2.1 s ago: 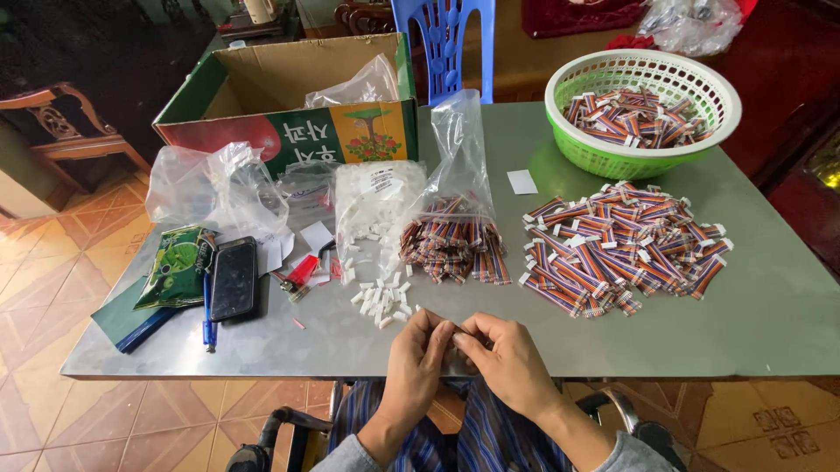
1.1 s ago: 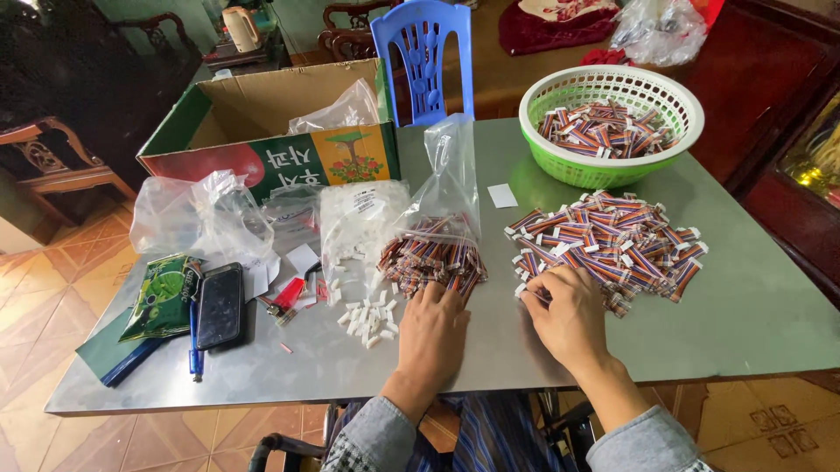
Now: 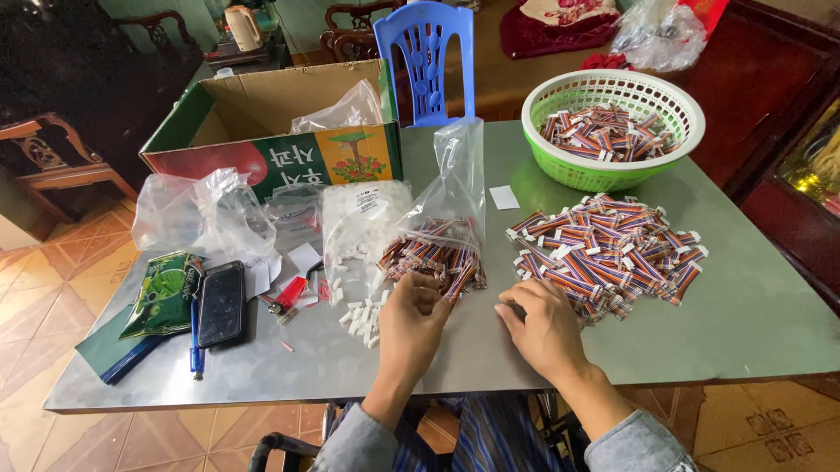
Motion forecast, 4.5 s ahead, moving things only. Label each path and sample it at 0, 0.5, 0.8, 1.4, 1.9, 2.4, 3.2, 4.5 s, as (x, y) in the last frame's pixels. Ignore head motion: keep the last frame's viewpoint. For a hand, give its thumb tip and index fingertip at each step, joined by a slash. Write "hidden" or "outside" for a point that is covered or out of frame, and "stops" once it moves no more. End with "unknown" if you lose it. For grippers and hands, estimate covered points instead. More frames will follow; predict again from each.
striped ribbon cable: (458, 282) (458, 315) (454, 344) (450, 359) (449, 376) (456, 384) (461, 336) (456, 340)
left hand: (443, 305)/(439, 291) (455, 343)/(433, 322) (454, 368)/(434, 341) (443, 353)/(440, 344) (441, 350)/(443, 354) (447, 357)/(442, 360) (407, 338)/(416, 315) (436, 333)/(445, 321)
right hand: (499, 308)/(503, 301) (446, 339)/(447, 346) (447, 339)/(450, 348) (442, 347)/(447, 356) (434, 363)/(450, 379) (438, 371)/(448, 383) (458, 338)/(459, 351) (454, 341)/(454, 353)

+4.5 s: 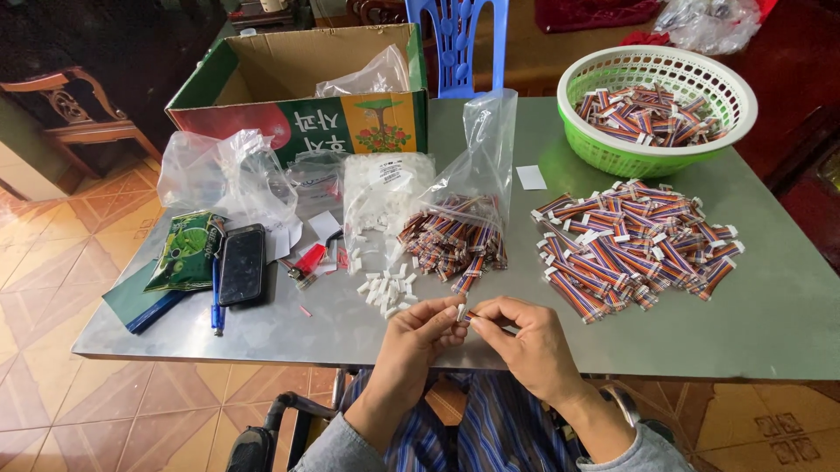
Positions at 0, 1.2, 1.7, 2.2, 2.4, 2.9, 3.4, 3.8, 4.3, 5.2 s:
striped ribbon cable: (475, 319) (478, 325) (473, 325) (475, 325) (474, 325) (468, 327) (464, 323) (463, 323) (462, 322) (560, 280)
small white plastic connector: (461, 312) (463, 324) (459, 321) (462, 322) (462, 321) (458, 323) hidden hidden hidden (540, 268)
left hand: (455, 310)/(464, 300) (460, 325)/(467, 316) (455, 323)/(462, 313) (457, 323)/(462, 313) (457, 324)/(464, 313) (454, 316)/(456, 333) (449, 310)/(448, 335) (452, 312)/(451, 332) (449, 308)/(446, 330) (479, 295)/(454, 289)
right hand: (474, 320)/(473, 332) (471, 328)/(475, 341) (467, 327)/(471, 344) (471, 325)/(469, 337) (468, 327)/(472, 342) (462, 326)/(466, 343) (459, 328)/(460, 338) (455, 325)/(465, 345) (458, 327)/(470, 346) (548, 285)/(556, 266)

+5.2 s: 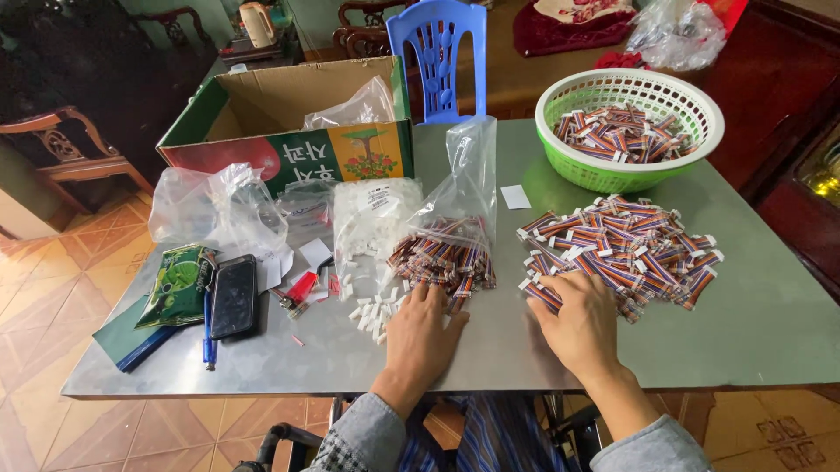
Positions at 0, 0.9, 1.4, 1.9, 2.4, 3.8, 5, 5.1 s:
striped ribbon cable: hidden (434, 300) (453, 320) (457, 330) (451, 380) (467, 337) (462, 348) (462, 347)
small white plastic connector: hidden hidden hidden hidden hidden (438, 321) (449, 344) (449, 343)
left hand: (467, 314)/(443, 309) (414, 304)/(413, 295) (452, 349)/(438, 327) (453, 364)/(435, 328) (443, 352)/(442, 350) (439, 325)/(437, 322) (444, 336)/(451, 333) (445, 340)/(451, 334)
right hand: (534, 301)/(541, 282) (472, 334)/(473, 304) (448, 342)/(447, 350) (446, 346)/(445, 352) (434, 363)/(440, 377) (462, 338)/(459, 349) (457, 348)/(466, 369) (456, 349)/(462, 370)

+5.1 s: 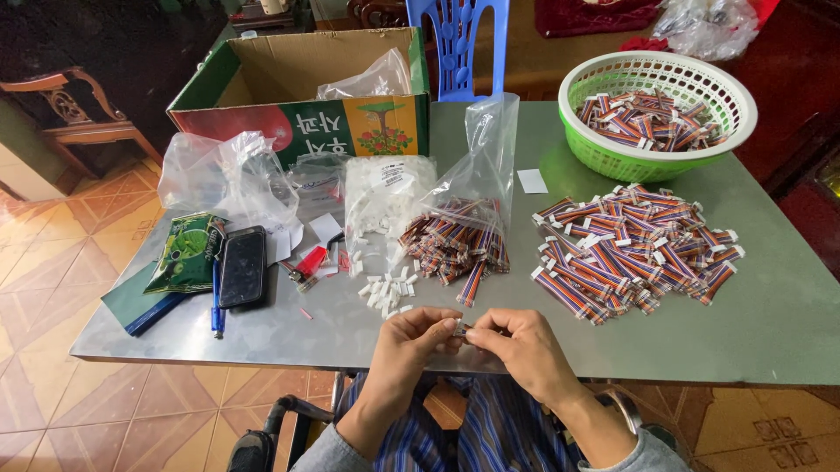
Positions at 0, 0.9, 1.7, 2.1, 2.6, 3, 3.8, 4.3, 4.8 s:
striped ribbon cable: (472, 330) (473, 335) (472, 332) (471, 330) (471, 330) (466, 330) (462, 331) (496, 313) (526, 296)
small white plastic connector: (459, 326) (460, 331) (462, 328) (460, 326) (459, 327) hidden hidden hidden (507, 285)
left hand: (455, 323)/(461, 317) (455, 337)/(464, 323) (455, 329)/(463, 320) (454, 329)/(462, 319) (455, 329)/(462, 322) (451, 316)/(455, 332) (449, 317)/(448, 338) (449, 313)/(449, 331) (475, 307)/(460, 300)
right hand: (466, 332)/(471, 353) (472, 340)/(476, 355) (468, 333)/(473, 348) (465, 335)/(472, 351) (464, 333)/(466, 349) (457, 335)/(459, 338) (454, 335)/(459, 350) (457, 332)/(467, 343) (511, 297)/(510, 308)

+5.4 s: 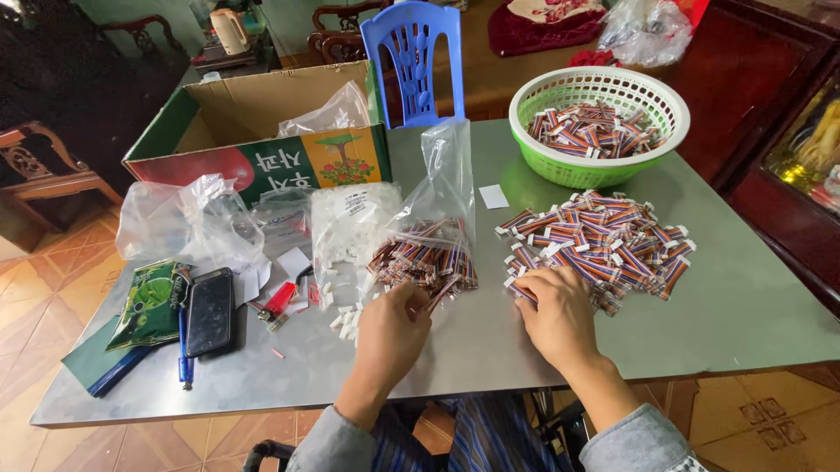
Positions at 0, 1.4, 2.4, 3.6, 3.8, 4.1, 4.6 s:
striped ribbon cable: (442, 292) (438, 396) (443, 345) stops
small white plastic connector: (509, 282) (535, 274) stops
left hand: (414, 320)/(424, 312) (428, 364)/(428, 371) (385, 335)/(381, 331) (420, 334)/(426, 329) (421, 335)/(427, 332) (424, 337)/(432, 332) (423, 345)/(432, 335)
right hand: (522, 301)/(518, 286) (419, 379)/(430, 391) (440, 345)/(444, 361) (439, 348)/(438, 356) (440, 348)/(440, 357) (441, 347)/(444, 362) (440, 348)/(447, 369)

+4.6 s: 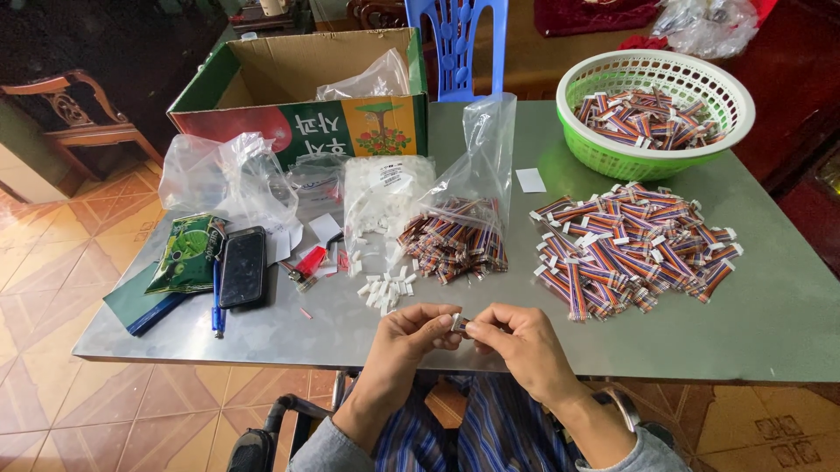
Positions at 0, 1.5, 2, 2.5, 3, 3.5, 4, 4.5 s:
left hand: (451, 319)/(459, 311) (454, 330)/(460, 317) (455, 330)/(461, 319) (450, 321)/(454, 332) (449, 318)/(449, 338) (456, 319)/(459, 335) stops
right hand: (467, 324)/(472, 346) (462, 334)/(463, 348) (462, 335)/(462, 343) (458, 335)/(459, 350) (458, 331)/(456, 340) (463, 327)/(466, 343) (458, 326)/(458, 342) (462, 323)/(467, 345)

